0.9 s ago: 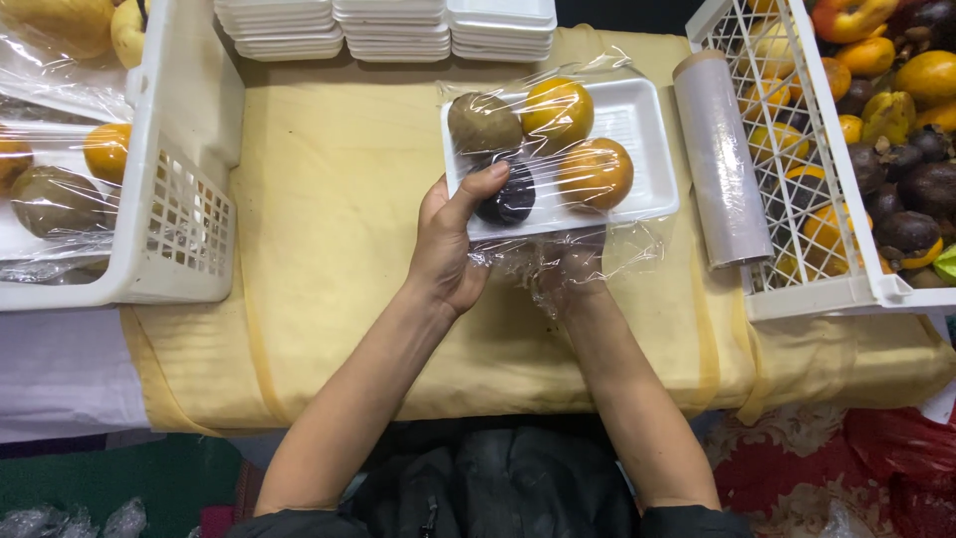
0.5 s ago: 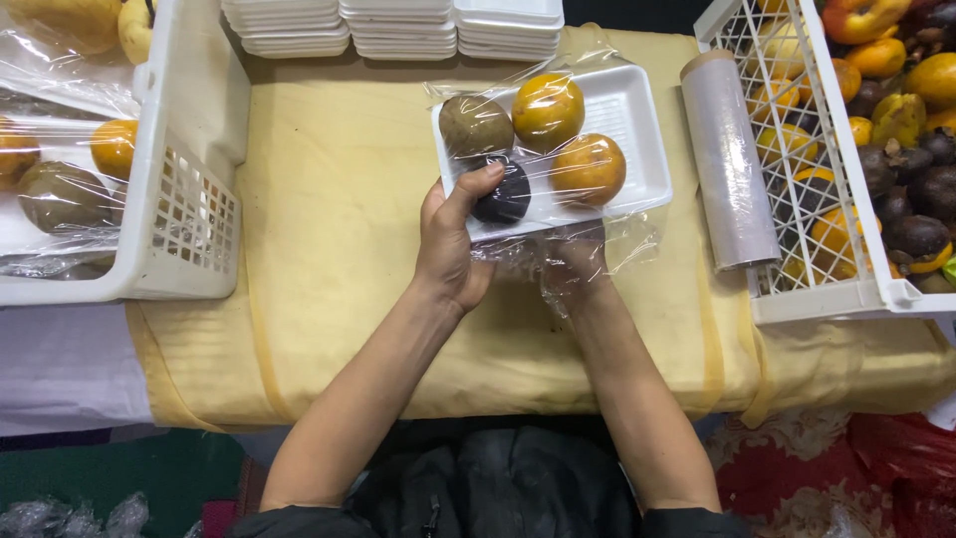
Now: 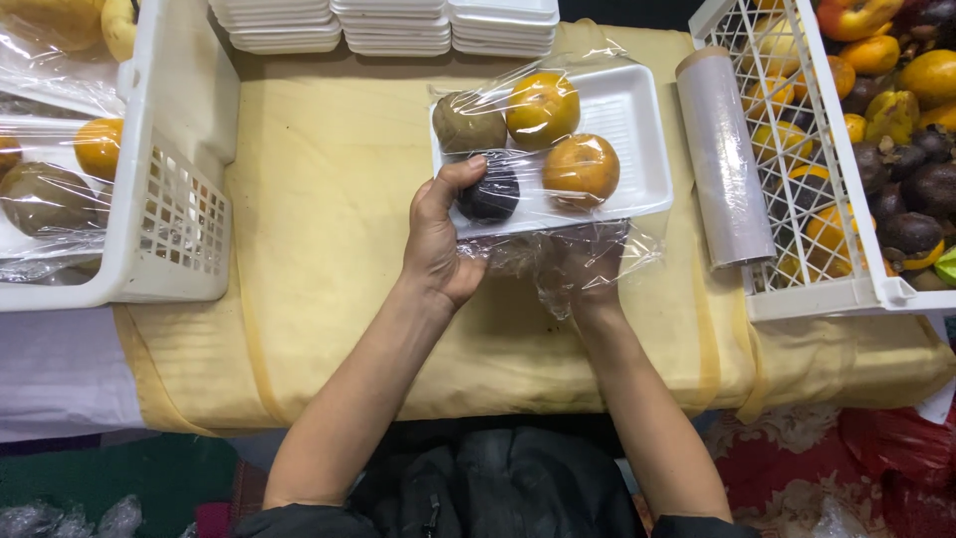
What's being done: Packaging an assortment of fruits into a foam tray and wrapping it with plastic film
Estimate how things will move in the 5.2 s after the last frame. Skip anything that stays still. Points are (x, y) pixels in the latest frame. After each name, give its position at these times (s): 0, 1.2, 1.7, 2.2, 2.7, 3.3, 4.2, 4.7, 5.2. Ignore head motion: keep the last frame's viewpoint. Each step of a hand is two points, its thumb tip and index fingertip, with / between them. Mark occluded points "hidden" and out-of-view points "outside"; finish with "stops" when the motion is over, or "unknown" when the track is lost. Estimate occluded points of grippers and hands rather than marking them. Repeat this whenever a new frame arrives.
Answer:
white foam tray of fruit in plastic film: (551, 151) (546, 165) (538, 182) (537, 214) (522, 228) stops
left hand: (485, 163)/(486, 170) (492, 165)/(493, 171) (500, 189)/(486, 167) (489, 219)/(477, 173) (475, 152)/(473, 147) (473, 139)/(473, 142) (516, 160)/(513, 159) (505, 160)/(529, 153) (496, 157)/(510, 148)
right hand: (606, 245)/(612, 193) (540, 220)/(529, 234) (530, 217)/(583, 108) (603, 153)/(602, 130) (581, 174)/(576, 154) (583, 160)/(589, 140) (595, 165)/(593, 149) (598, 175)/(591, 155) (580, 159)/(580, 139)

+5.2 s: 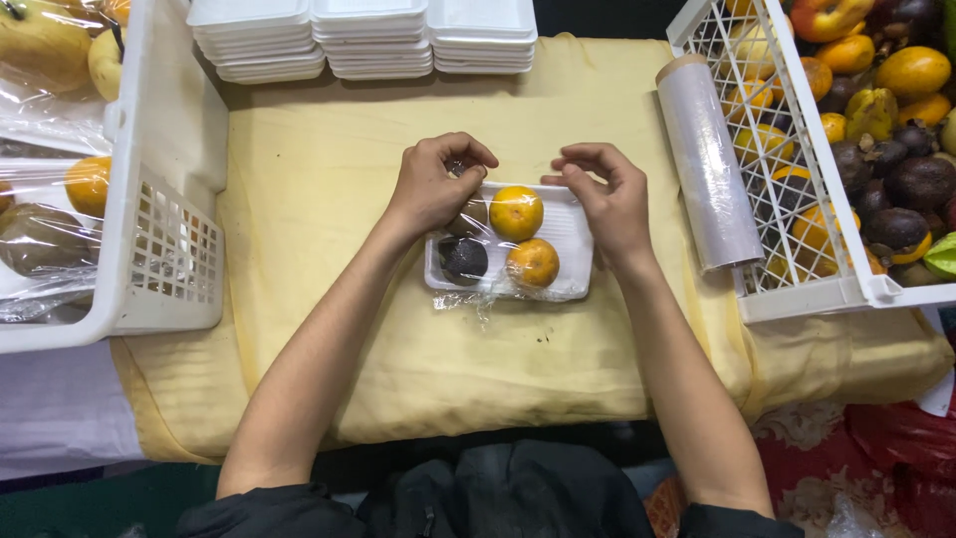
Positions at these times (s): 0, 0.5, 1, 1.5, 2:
white foam tray of fruit in plastic film: (509, 241) (511, 246) (504, 236) (457, 211) (252, 222)
left hand: (480, 172)/(494, 162) (467, 162)/(464, 136) (494, 302)/(508, 271) (413, 260)/(304, 201) (157, 235)/(131, 182)
right hand: (562, 171)/(561, 151) (570, 185)/(558, 182) (572, 184)/(560, 184) (555, 175)/(541, 170) (540, 177)/(520, 158)

